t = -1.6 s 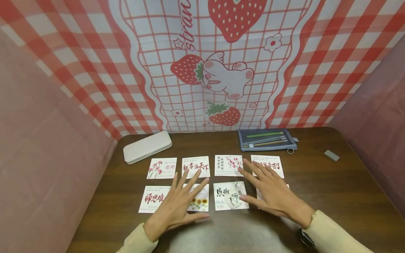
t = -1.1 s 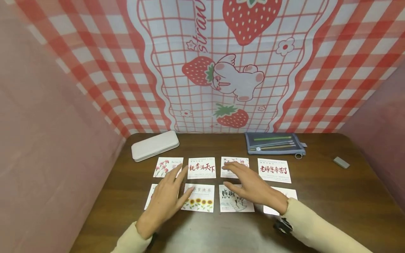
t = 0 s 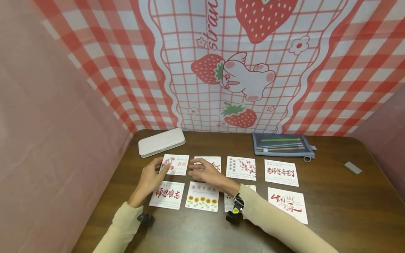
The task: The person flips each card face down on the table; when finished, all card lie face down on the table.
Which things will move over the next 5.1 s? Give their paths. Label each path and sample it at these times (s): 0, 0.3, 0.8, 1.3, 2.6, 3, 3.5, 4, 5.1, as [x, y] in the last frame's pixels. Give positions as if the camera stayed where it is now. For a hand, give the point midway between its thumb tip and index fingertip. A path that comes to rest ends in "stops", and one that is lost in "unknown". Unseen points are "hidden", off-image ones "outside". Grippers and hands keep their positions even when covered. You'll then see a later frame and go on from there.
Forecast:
left hand: [166, 161] [158, 160] [157, 161] [163, 158] [167, 155] [161, 156] [160, 162] [162, 166] [165, 164]
right hand: [190, 167] [190, 163] [191, 162] [189, 160] [178, 162] [181, 163] [186, 163] [188, 162] [198, 156]

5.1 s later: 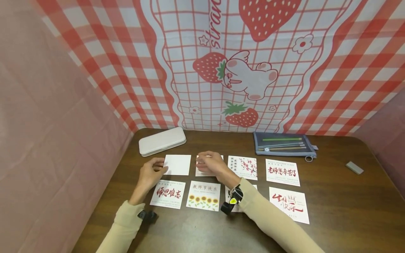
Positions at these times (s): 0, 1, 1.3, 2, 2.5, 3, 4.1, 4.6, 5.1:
left hand: [166, 163] [201, 165] [201, 165] [201, 165] [204, 166] [208, 161] [198, 157] [195, 162] [196, 167]
right hand: [199, 156] [227, 160] [226, 162] [225, 162] [225, 158] [216, 160] [217, 159] [222, 158] [221, 160]

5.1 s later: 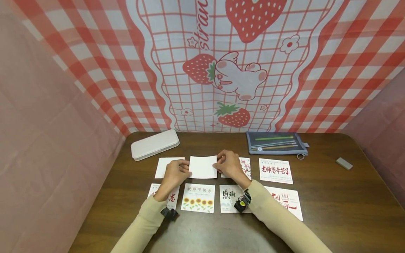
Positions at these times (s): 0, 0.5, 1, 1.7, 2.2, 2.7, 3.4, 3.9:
left hand: [190, 169] [190, 170] [190, 169] [208, 167] [224, 169] [227, 169] stops
right hand: [215, 161] [214, 163] [215, 163] [235, 158] [250, 161] stops

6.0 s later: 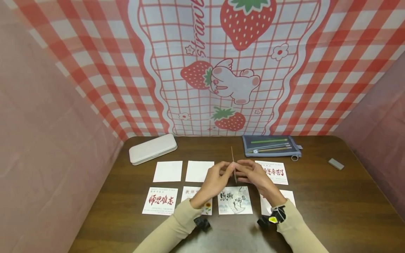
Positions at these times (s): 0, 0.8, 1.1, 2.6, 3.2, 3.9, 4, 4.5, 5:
left hand: [233, 164] [221, 161] [219, 165] [223, 172] [242, 170] [263, 170] stops
right hand: [236, 163] [243, 164] [246, 164] [247, 168] [268, 167] [283, 167] stops

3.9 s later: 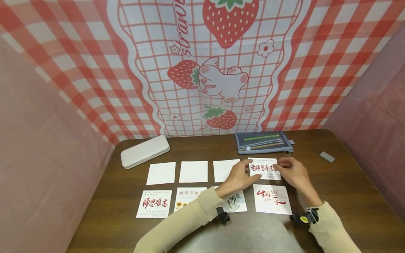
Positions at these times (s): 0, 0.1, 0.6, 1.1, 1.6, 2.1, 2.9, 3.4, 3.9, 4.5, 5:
card with red 老师您辛苦了 calligraphy: [265, 169] [265, 169] [263, 169] [264, 169] [264, 166] [266, 163] [263, 159] [263, 164] [264, 168] stops
left hand: [256, 167] [256, 167] [256, 165] [256, 165] [257, 164] [265, 162] [253, 155] [249, 160] stops

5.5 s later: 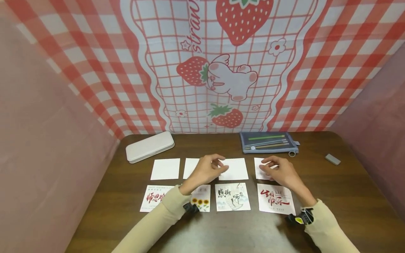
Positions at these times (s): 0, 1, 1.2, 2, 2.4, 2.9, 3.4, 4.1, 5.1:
card with red 师恩难忘 calligraphy: [157, 199] [157, 199] [157, 199] [159, 198] [159, 198] [159, 196] [158, 194] [159, 193] [159, 188]
left hand: [227, 163] [162, 180] [155, 186] [150, 191] [150, 192] [155, 192] [157, 191] [163, 189] [145, 181]
right hand: [260, 164] [188, 192] [180, 193] [173, 195] [174, 194] [172, 193] [173, 187] [166, 191] [173, 184]

